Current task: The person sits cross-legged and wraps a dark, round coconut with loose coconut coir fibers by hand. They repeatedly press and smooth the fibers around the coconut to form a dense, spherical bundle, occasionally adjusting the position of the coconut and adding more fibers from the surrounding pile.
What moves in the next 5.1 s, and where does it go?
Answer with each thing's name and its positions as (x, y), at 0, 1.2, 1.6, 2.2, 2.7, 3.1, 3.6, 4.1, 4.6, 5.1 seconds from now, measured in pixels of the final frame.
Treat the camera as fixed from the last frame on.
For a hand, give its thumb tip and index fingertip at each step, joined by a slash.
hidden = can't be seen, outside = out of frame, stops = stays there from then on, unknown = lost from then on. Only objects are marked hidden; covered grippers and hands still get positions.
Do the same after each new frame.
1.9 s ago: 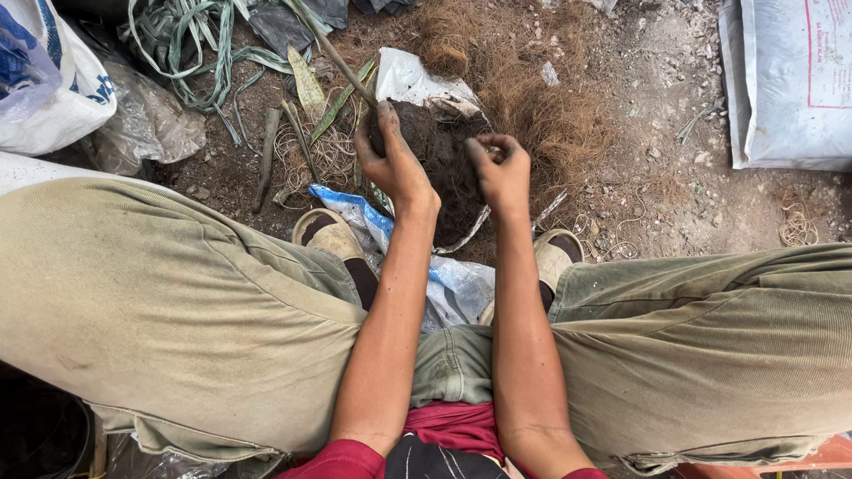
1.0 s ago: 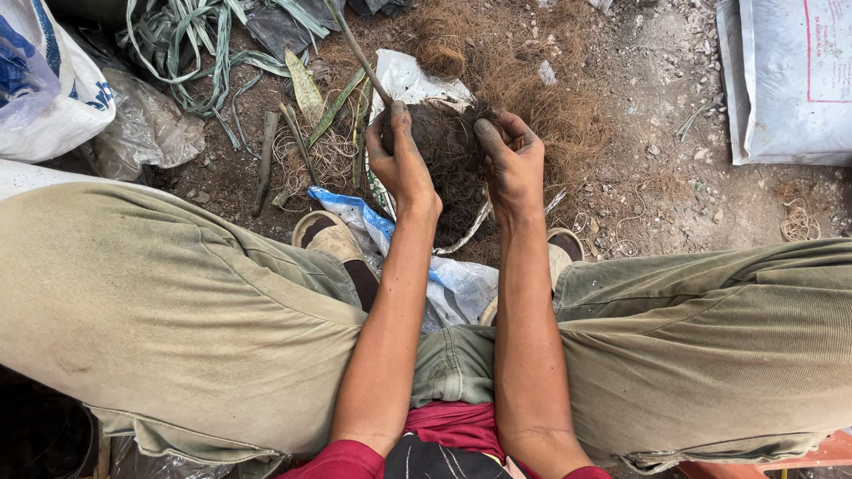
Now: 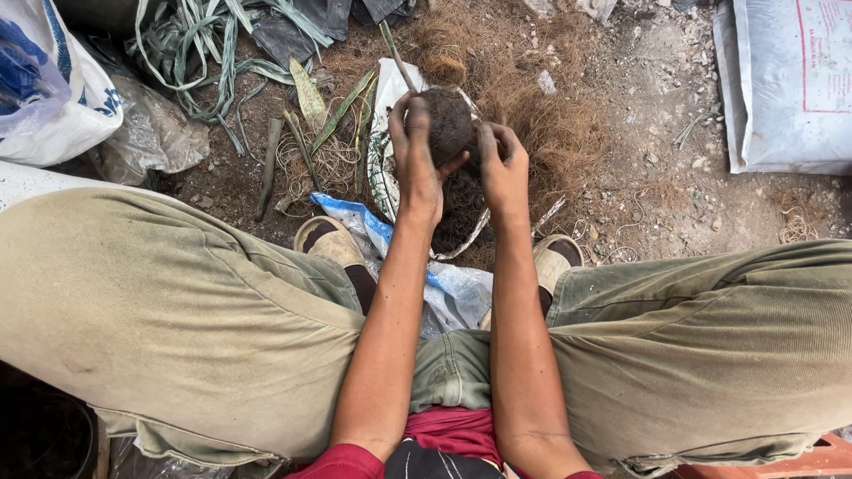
dark soil ball with plant stem: (442, 124) (487, 132) (493, 141) (493, 143) (504, 154) (484, 153) (471, 140) (476, 158) (490, 150) (468, 146)
left hand: (415, 105)/(410, 94) (500, 148)/(480, 97) (489, 126)/(493, 103) (468, 120)/(496, 100) (470, 120)/(477, 74) (506, 133)/(491, 118) (434, 99)/(444, 78) (480, 139)/(481, 124) (499, 143)/(484, 101) (460, 121)/(465, 113)
right hand: (483, 125)/(477, 122) (531, 117)/(502, 97) (536, 114)/(511, 102) (547, 120)/(529, 82) (544, 125)/(512, 96) (518, 126)/(501, 118) (504, 117)/(472, 97) (501, 129)/(489, 126) (528, 127)/(495, 114) (504, 127)/(484, 116)

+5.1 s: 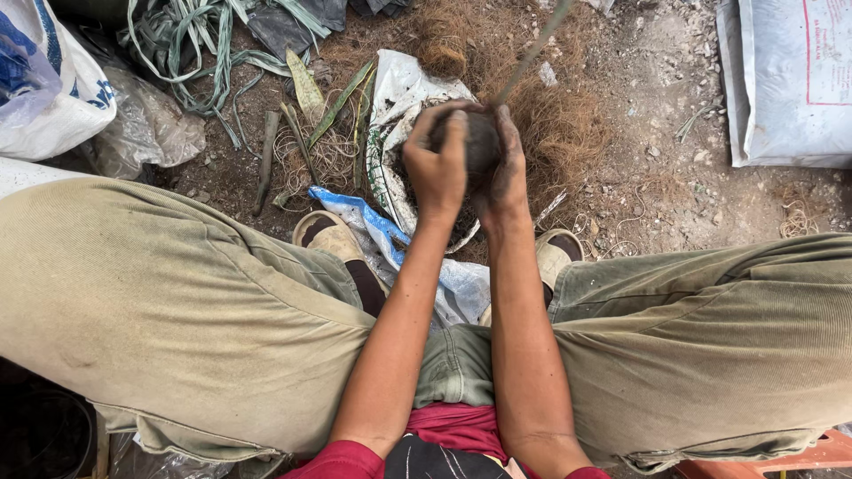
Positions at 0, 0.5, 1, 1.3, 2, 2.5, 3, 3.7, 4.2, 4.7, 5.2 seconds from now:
dark soil ball with plant stem: (469, 142) (482, 153) (490, 153) (484, 154) (394, 129) (398, 134) (403, 134) (408, 134) (427, 128) (456, 123) (457, 117)
left hand: (461, 118)/(465, 109) (511, 142)/(504, 129) (500, 138)/(489, 93) (495, 139)/(485, 100) (367, 111)/(363, 108) (373, 114)/(368, 113) (386, 112)/(378, 115) (382, 114)/(382, 113) (388, 115)/(376, 107) (475, 129)/(451, 100) (467, 120)/(446, 97)
right hand: (505, 123)/(485, 112) (525, 124)/(504, 123) (533, 123)/(500, 112) (508, 121)/(498, 117) (478, 136)/(474, 130) (440, 166)/(454, 134) (437, 161)/(455, 133) (479, 131)/(481, 129) (488, 115)/(486, 98) (481, 118)/(491, 97) (487, 118)/(478, 98)

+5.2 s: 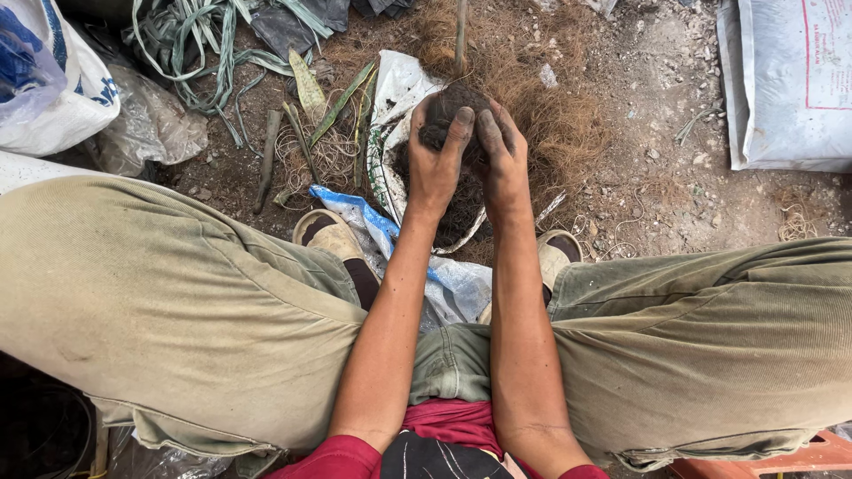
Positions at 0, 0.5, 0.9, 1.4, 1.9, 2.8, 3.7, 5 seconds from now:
dark soil ball with plant stem: (457, 117) (463, 124) (458, 122) (453, 122) (455, 124) (446, 122) (474, 126) (462, 148)
left hand: (466, 120)/(446, 97) (477, 127)/(460, 97) (461, 118)/(448, 96) (446, 114)/(442, 96) (456, 114)/(448, 100) (430, 106)/(426, 95) (492, 151)/(450, 94) (432, 103)/(454, 128)
right hand: (486, 118)/(478, 98) (490, 119)/(483, 101) (515, 119)/(474, 103) (511, 122)/(483, 115) (493, 124)/(473, 107) (491, 119)/(471, 109) (510, 115)/(478, 106) (468, 123)/(461, 123)

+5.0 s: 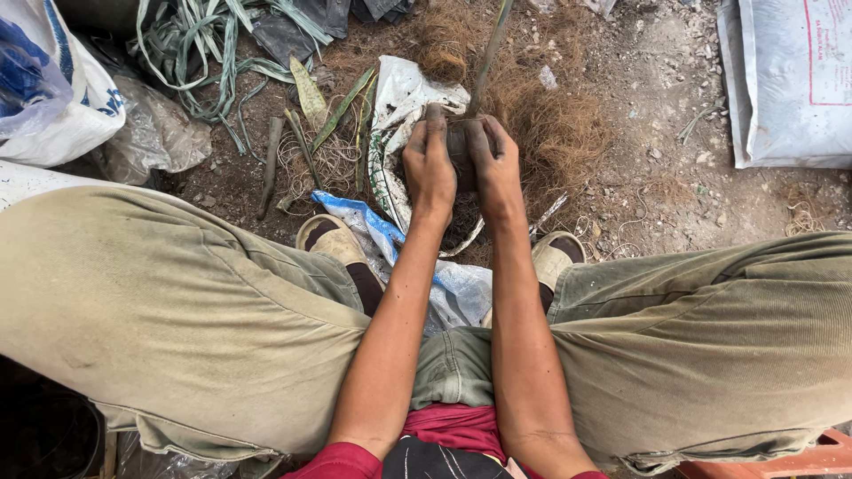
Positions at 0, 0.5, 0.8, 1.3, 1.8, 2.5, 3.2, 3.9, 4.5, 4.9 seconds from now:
dark soil ball with plant stem: (461, 152) (455, 150) (465, 148) (472, 161) (477, 160) (477, 160) (479, 156) (467, 157) (462, 155) (474, 161)
left hand: (430, 108)/(453, 132) (411, 107)/(445, 122) (473, 117)/(457, 115) (447, 107)/(462, 120) (504, 145)/(495, 131) (498, 144)/(498, 127) (498, 137)/(493, 122) (470, 126)/(472, 111) (449, 109)/(422, 86) (483, 126)/(471, 97)
right hand: (466, 126)/(460, 127) (478, 124)/(457, 123) (502, 122)/(465, 126) (491, 131)/(473, 123) (494, 138)/(490, 116) (508, 129)/(497, 127) (515, 130)/(500, 125) (492, 128)/(482, 117) (482, 133)/(459, 120) (496, 130)/(477, 121)

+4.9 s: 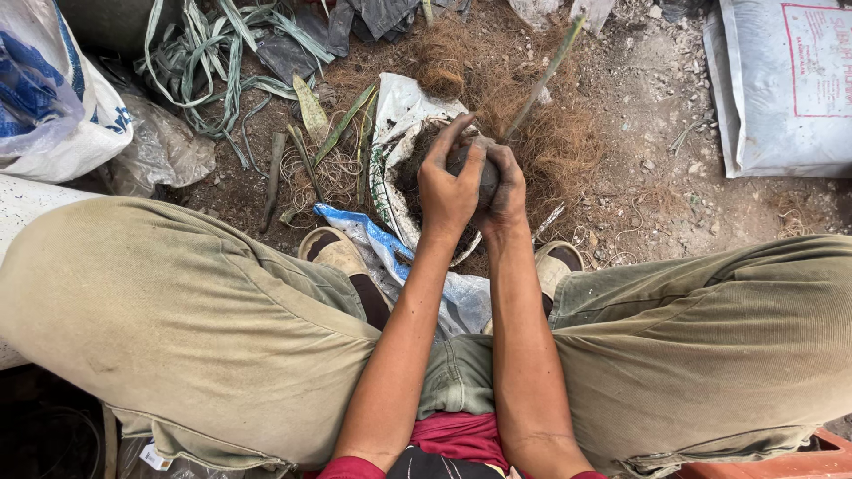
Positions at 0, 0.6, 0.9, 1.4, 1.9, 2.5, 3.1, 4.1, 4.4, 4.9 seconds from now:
dark soil ball with plant stem: (473, 174) (471, 176) (475, 174) (482, 169) (483, 164) (472, 170) (479, 171) (474, 161) (455, 157) (473, 167)
left hand: (481, 142)/(468, 114) (477, 140)/(468, 120) (494, 155)/(493, 142) (498, 152)/(490, 135) (500, 150)/(487, 125) (486, 156)/(480, 144) (502, 159)/(492, 144) (467, 135)/(454, 119) (436, 134)/(439, 128) (471, 141)/(458, 129)
right hand: (493, 145)/(474, 137) (496, 143)/(473, 140) (501, 141)/(489, 135) (508, 147)/(489, 133) (513, 141)/(492, 137) (505, 140)/(488, 143) (509, 142)/(493, 142) (515, 137)/(480, 134) (515, 141)/(481, 138) (509, 132)/(477, 135)

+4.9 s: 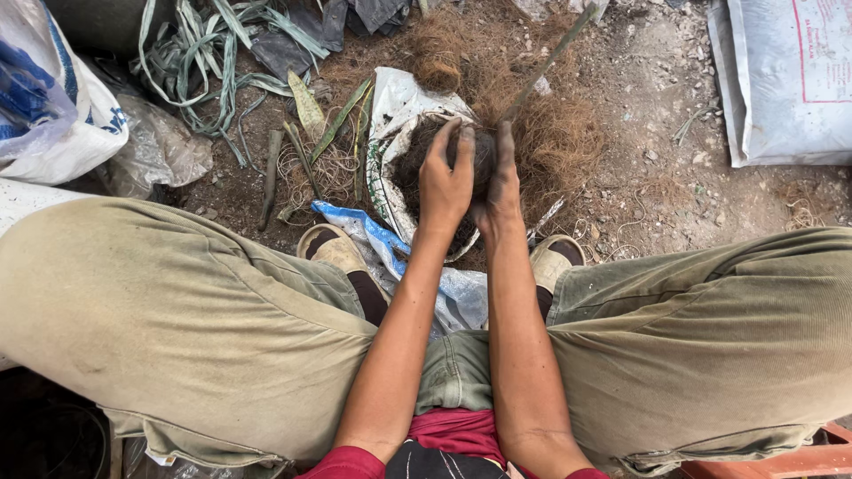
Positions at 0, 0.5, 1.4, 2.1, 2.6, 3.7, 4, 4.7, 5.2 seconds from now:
dark soil ball with plant stem: (469, 160) (459, 148) (451, 149) (462, 159) (457, 156) (458, 155) (458, 156) (467, 155) (489, 166)
clump of brown coir fibers: (556, 138) (556, 138) (551, 136) (575, 145) (572, 145) (570, 151) (577, 148) (574, 120) (570, 131)
left hand: (465, 134)/(453, 121) (416, 129)/(439, 123) (421, 132)/(422, 120) (440, 135)/(443, 126) (434, 133)/(437, 126) (430, 135)/(436, 128) (429, 133)/(436, 131) (443, 133)/(446, 122) (456, 143)/(481, 133)
right hand: (504, 123)/(473, 127) (541, 127)/(487, 122) (538, 133)/(531, 128) (599, 160)/(607, 162) (589, 160)/(635, 150) (503, 175)/(514, 146) (533, 143)/(537, 130) (616, 114)/(643, 92) (601, 117)/(621, 92)

